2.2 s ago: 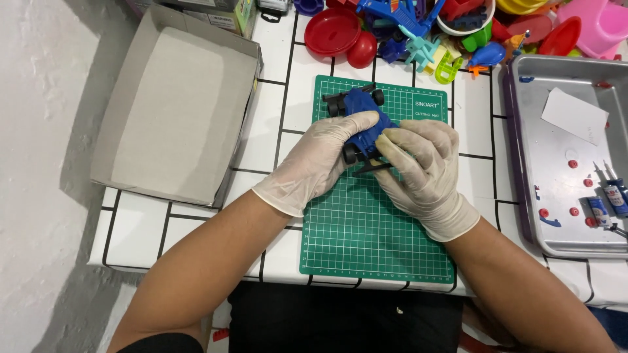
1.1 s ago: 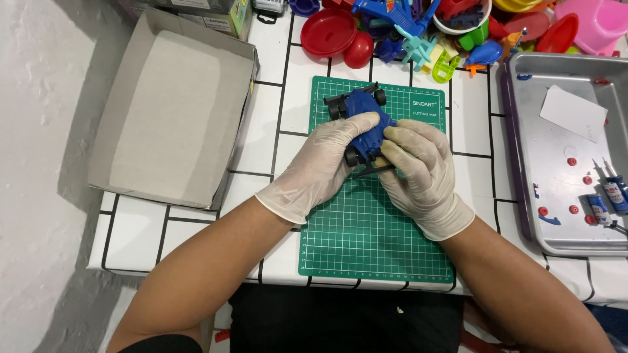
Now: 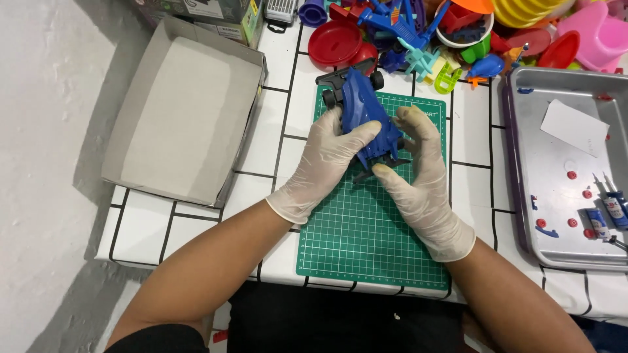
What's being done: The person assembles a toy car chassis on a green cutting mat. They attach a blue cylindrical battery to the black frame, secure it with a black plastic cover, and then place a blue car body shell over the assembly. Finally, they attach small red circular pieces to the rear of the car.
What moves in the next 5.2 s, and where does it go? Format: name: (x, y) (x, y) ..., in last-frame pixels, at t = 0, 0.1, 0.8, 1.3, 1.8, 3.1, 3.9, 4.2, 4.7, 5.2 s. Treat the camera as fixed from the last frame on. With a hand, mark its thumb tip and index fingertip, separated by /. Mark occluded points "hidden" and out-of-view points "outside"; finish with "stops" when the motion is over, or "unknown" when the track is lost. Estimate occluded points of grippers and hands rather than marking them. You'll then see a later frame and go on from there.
blue toy car with black chassis: (365, 120) (367, 119) (359, 124) (362, 125) (363, 124) (373, 124) (371, 129) (372, 129) (368, 129) (375, 137)
left hand: (394, 125)/(377, 117) (397, 130)/(381, 118) (377, 112)/(367, 113) (396, 121)/(377, 119) (397, 122)/(378, 119) (380, 120)/(384, 114) (392, 119)/(386, 115) (390, 123)/(386, 116) (395, 127)/(385, 109) (399, 140)/(394, 122)
right hand: (368, 169)/(407, 112) (372, 167)/(412, 108) (396, 157)/(405, 106) (379, 158)/(391, 111) (374, 158)/(385, 113) (393, 148)/(380, 126) (386, 142)/(377, 127) (388, 140)/(377, 127) (407, 139)/(390, 124) (386, 150)/(391, 122)

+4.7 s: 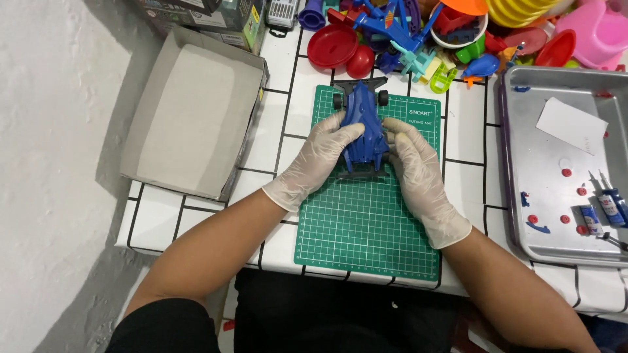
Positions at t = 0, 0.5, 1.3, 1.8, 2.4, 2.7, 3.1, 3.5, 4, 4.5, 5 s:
blue toy car with black chassis: (361, 126) (368, 133) (382, 163) (378, 164) (378, 160) (380, 158) (378, 159) (372, 189) (373, 202) stops
small red circular roller: (533, 219) (533, 219) (533, 219) (533, 219) (533, 219) (533, 219) (533, 219) (532, 215) (543, 203) (417, 164) (412, 164)
left hand: (384, 125)/(377, 108) (388, 136)/(384, 119) (394, 159)/(379, 125) (398, 161)/(394, 146) (387, 152)/(388, 140) (389, 152)/(393, 141) (387, 147)/(389, 137) (383, 177)/(384, 169) (383, 192)/(388, 188) (383, 188)/(395, 174) (386, 188)/(396, 174)
right hand: (398, 135)/(383, 121) (378, 145)/(384, 119) (384, 176)/(383, 161) (418, 186)/(418, 162) (576, 197)/(575, 184) (570, 172)/(568, 171) (577, 186)/(567, 184) (537, 221)/(536, 223) (538, 208)/(552, 198) (416, 170)/(414, 159) (411, 170)/(410, 157)

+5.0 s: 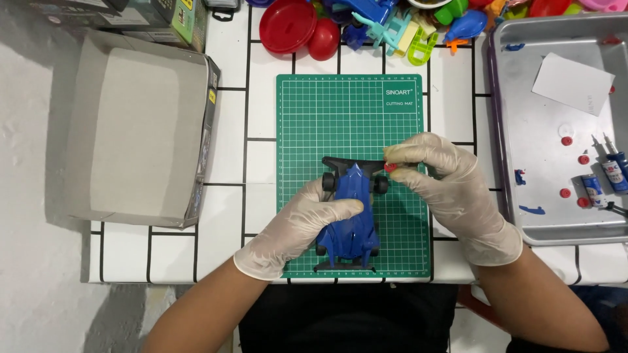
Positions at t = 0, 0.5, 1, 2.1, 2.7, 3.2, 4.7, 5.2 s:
small red circular roller: (391, 167) (390, 166) (387, 167) (388, 167) (388, 173) (387, 173) (537, 165) (537, 165)
small red circular roller: (583, 159) (583, 159) (583, 159) (583, 159) (583, 159) (583, 159) (583, 159) (517, 147)
left hand: (361, 203)/(373, 180) (361, 204)/(372, 184) (361, 205)/(371, 187) (360, 205)/(372, 183) (361, 207)/(358, 208) (361, 207)/(370, 193) (352, 193)/(360, 182) (352, 193)/(362, 180)
right hand: (389, 175)/(386, 161) (389, 175)/(386, 157) (389, 174)/(383, 160) (383, 176)/(385, 160) (390, 183)/(384, 165) (392, 185)/(382, 164) (622, 173)/(619, 160) (585, 162)/(589, 160)

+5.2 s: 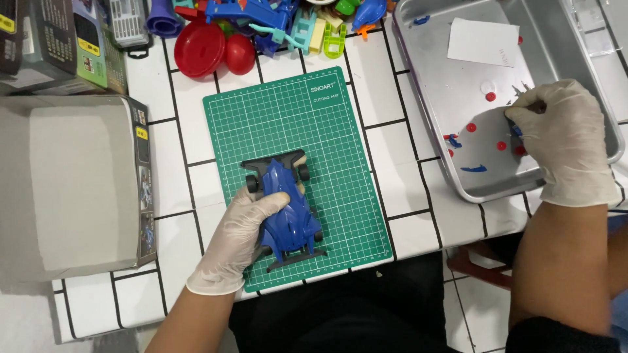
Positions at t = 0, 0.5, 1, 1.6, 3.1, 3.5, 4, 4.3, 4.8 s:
blue toy car with black chassis: (284, 210) (272, 183) (272, 185) (272, 187) (273, 185) (274, 186) stops
small red circular roller: (432, 116) (321, 122) (298, 134) (296, 137) (286, 132) (293, 133) (296, 130) stops
left hand: (287, 195)/(297, 180) (273, 165)/(285, 163) (277, 173)/(289, 162) (279, 177)/(278, 177) (276, 172)/(289, 159) (280, 172)/(291, 162) (277, 167)/(290, 161) (279, 168)/(296, 164) (281, 169)/(297, 166)
right hand: (512, 113)/(516, 110) (330, 132)/(321, 109) (306, 143)/(301, 125) (305, 147)/(298, 128) (299, 136)/(295, 122) (302, 138)/(297, 127) (348, 111)/(351, 101) (512, 113)/(509, 101) (519, 132)/(511, 129)

